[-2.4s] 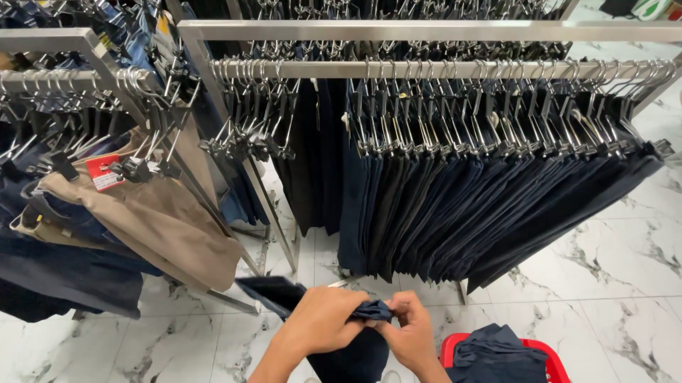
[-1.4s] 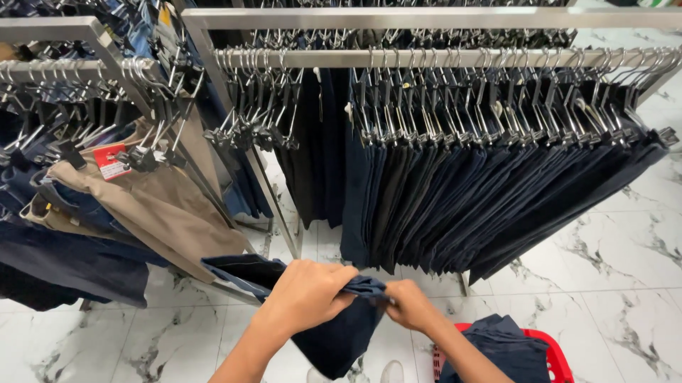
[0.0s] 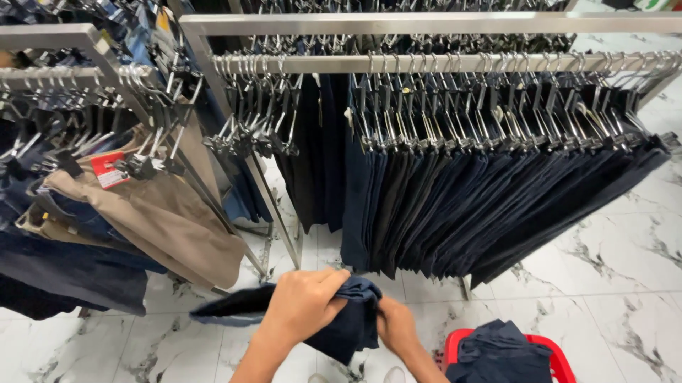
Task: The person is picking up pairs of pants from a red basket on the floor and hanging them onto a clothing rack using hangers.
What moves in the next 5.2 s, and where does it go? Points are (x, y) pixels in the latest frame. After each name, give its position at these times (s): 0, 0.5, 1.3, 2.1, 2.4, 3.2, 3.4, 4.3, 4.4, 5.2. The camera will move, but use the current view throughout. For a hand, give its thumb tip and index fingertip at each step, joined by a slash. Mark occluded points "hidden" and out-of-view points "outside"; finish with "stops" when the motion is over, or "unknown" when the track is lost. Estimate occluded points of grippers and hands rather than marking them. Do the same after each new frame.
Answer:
navy blue pants: (341, 321) (338, 327) (347, 320) (348, 343) (344, 341) (357, 292) (336, 299) (324, 257) (325, 244) (323, 198)
metal and black clip hanger: (295, 109) (295, 109) (295, 109) (295, 109) (295, 109) (295, 109) (295, 109) (295, 109) (295, 109) (310, 114)
left hand: (341, 295)/(345, 272) (343, 294)/(346, 281) (349, 299)/(354, 283) (358, 312)/(355, 305) (367, 307)/(359, 299) (266, 286)/(263, 285) (263, 284)/(244, 284) (275, 225)/(282, 208) (293, 210)/(293, 184) (328, 138)/(317, 126)
right hand: (379, 316)/(375, 311) (367, 298)/(368, 270) (390, 302)/(378, 293) (376, 322)/(378, 277) (373, 311)/(369, 278) (409, 281)/(409, 271) (409, 278)/(411, 268) (371, 240)/(371, 234) (365, 229)/(365, 223) (347, 183)/(343, 183)

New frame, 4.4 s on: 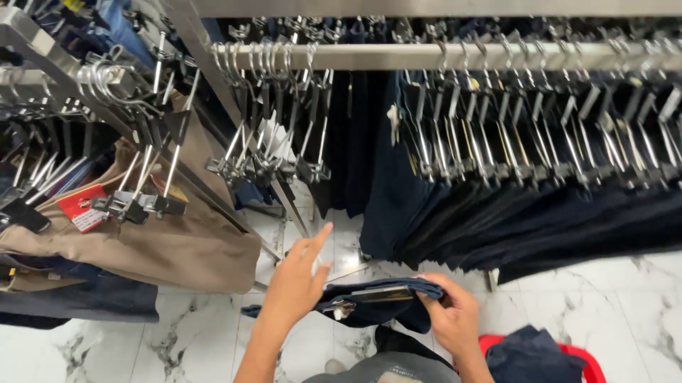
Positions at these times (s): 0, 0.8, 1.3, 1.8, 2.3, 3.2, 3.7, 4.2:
navy blue pants: (368, 304) (367, 247) (363, 246) (355, 257) (362, 261) (359, 326) (409, 381) outside
metal and black clip hanger: (324, 112) (346, 121) (350, 111) (371, 126) (350, 171) (308, 272) (334, 321) (368, 352)
left hand: (327, 262)/(327, 224) (376, 170)/(360, 147) (376, 169)/(379, 153) (371, 194)/(379, 180) (377, 222)/(376, 197) (371, 293)/(384, 257) (423, 342)/(415, 305) (465, 374)/(459, 350)
right hand: (420, 288)/(419, 279) (398, 226)/(391, 225) (388, 231)/(381, 227) (386, 238)/(381, 231) (393, 246)/(389, 240) (396, 308)/(397, 292) (434, 344)/(438, 321) (480, 382)/(485, 370)

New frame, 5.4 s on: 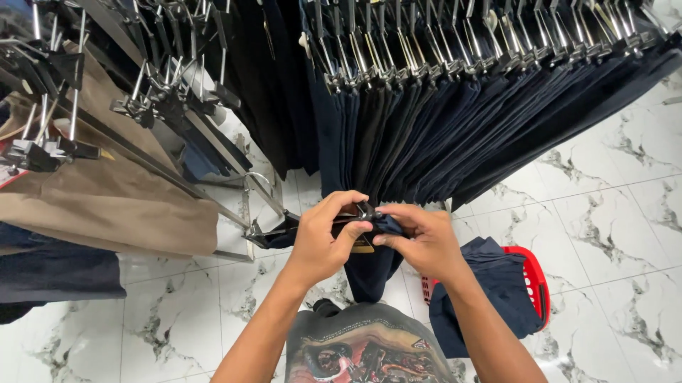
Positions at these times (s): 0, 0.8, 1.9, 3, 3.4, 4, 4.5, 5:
navy blue pants: (368, 261) (334, 209) (359, 215) (340, 229) (337, 234) (350, 261) (346, 256) (340, 254)
metal and black clip hanger: (296, 226) (313, 182) (377, 177) (354, 196) (319, 193) (306, 210) (291, 209) (289, 211)
left hand: (369, 220)/(365, 198) (387, 206)/(391, 184) (298, 175)/(300, 170) (268, 182)/(274, 182) (278, 189)/(264, 179) (372, 220)/(378, 199) (359, 218)/(368, 200) (351, 226)/(360, 201)
right hand: (375, 238)/(377, 208) (385, 205)/(394, 182) (464, 188)/(463, 173) (423, 233)/(426, 218) (395, 227)/(395, 220) (378, 235)/(384, 221) (375, 227)/(377, 217) (369, 228)/(371, 217)

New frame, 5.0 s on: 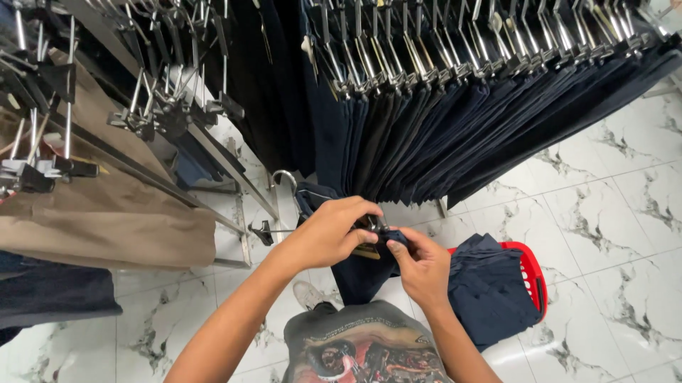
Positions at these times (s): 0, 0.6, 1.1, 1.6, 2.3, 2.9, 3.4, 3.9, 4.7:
navy blue pants: (360, 268) (346, 228) (386, 235) (390, 234) (394, 231) (371, 247) (365, 260) (361, 265) (368, 260)
metal and black clip hanger: (307, 226) (332, 208) (363, 204) (392, 203) (421, 200) (441, 231) (444, 251) (438, 259) (451, 254)
left hand: (374, 241)/(382, 214) (388, 236)/(406, 205) (324, 247)/(329, 238) (333, 193)/(331, 175) (348, 193)/(346, 185) (355, 220)/(363, 210) (348, 236)/(352, 234) (348, 241)/(349, 239) (357, 241)/(359, 240)
right hand: (389, 239)/(391, 229) (388, 236)/(397, 218) (449, 222)/(454, 206) (483, 213)/(480, 197) (478, 220)/(470, 215) (384, 214)/(374, 189) (381, 244)/(371, 217) (371, 255)/(373, 231) (379, 244)/(383, 226)

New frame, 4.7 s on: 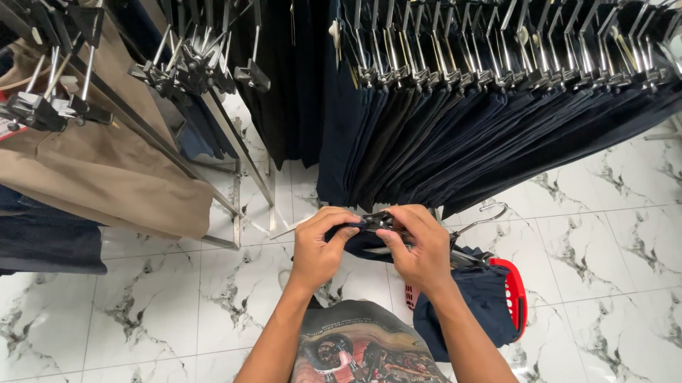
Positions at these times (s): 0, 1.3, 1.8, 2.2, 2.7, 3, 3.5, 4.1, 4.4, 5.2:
navy blue pants: (364, 243) (363, 234) (355, 222) (379, 218) (390, 240) (382, 243) (382, 263) (358, 274) (331, 280) (274, 242)
metal and black clip hanger: (448, 247) (396, 223) (374, 212) (382, 192) (367, 193) (365, 185) (354, 202) (323, 226) (285, 229) (227, 181)
left hand: (357, 222)/(359, 221) (352, 219)/(349, 201) (327, 194)/(331, 192) (395, 213)/(388, 180) (381, 198)/(373, 182) (374, 187)/(365, 175) (347, 182)/(351, 194) (296, 212)/(318, 212) (247, 219)/(273, 215) (176, 162)/(215, 165)
right hand: (378, 228)/(384, 212) (408, 232)/(414, 229) (388, 221)/(389, 215) (407, 209)/(390, 190) (439, 258)/(443, 202) (424, 235)/(426, 226) (419, 281)/(446, 278) (378, 292)/(377, 284) (357, 290)/(361, 272) (287, 281)/(286, 274)

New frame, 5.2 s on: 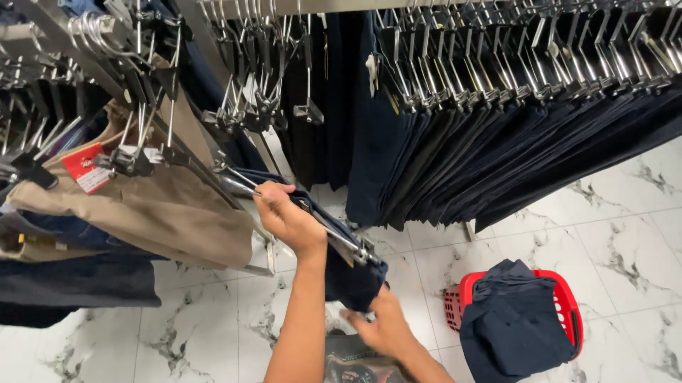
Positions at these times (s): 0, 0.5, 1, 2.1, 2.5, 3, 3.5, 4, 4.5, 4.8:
navy blue pants: (341, 264) (321, 246) (341, 245) (374, 243) (376, 231) (377, 241) (360, 242) (365, 248) (359, 233) (351, 227)
metal and black clip hanger: (302, 210) (282, 194) (292, 190) (329, 193) (341, 191) (342, 188) (320, 200) (326, 193) (323, 189) (315, 194)
left hand: (261, 195)/(288, 195) (254, 179)/(278, 187) (248, 181)/(277, 184) (287, 183)/(313, 189) (302, 182)/(327, 190) (310, 184)/(332, 191) (283, 192)/(308, 198) (289, 190)/(314, 197) (280, 190)/(306, 193) (272, 194)/(300, 198)
right hand: (350, 302)/(349, 295) (345, 274)/(355, 260) (347, 289)/(350, 285) (392, 279)/(409, 281) (408, 252)/(410, 229) (380, 267)/(380, 259) (393, 273)/(392, 266) (376, 287)/(377, 267) (391, 256)/(390, 235) (395, 263)/(391, 243)

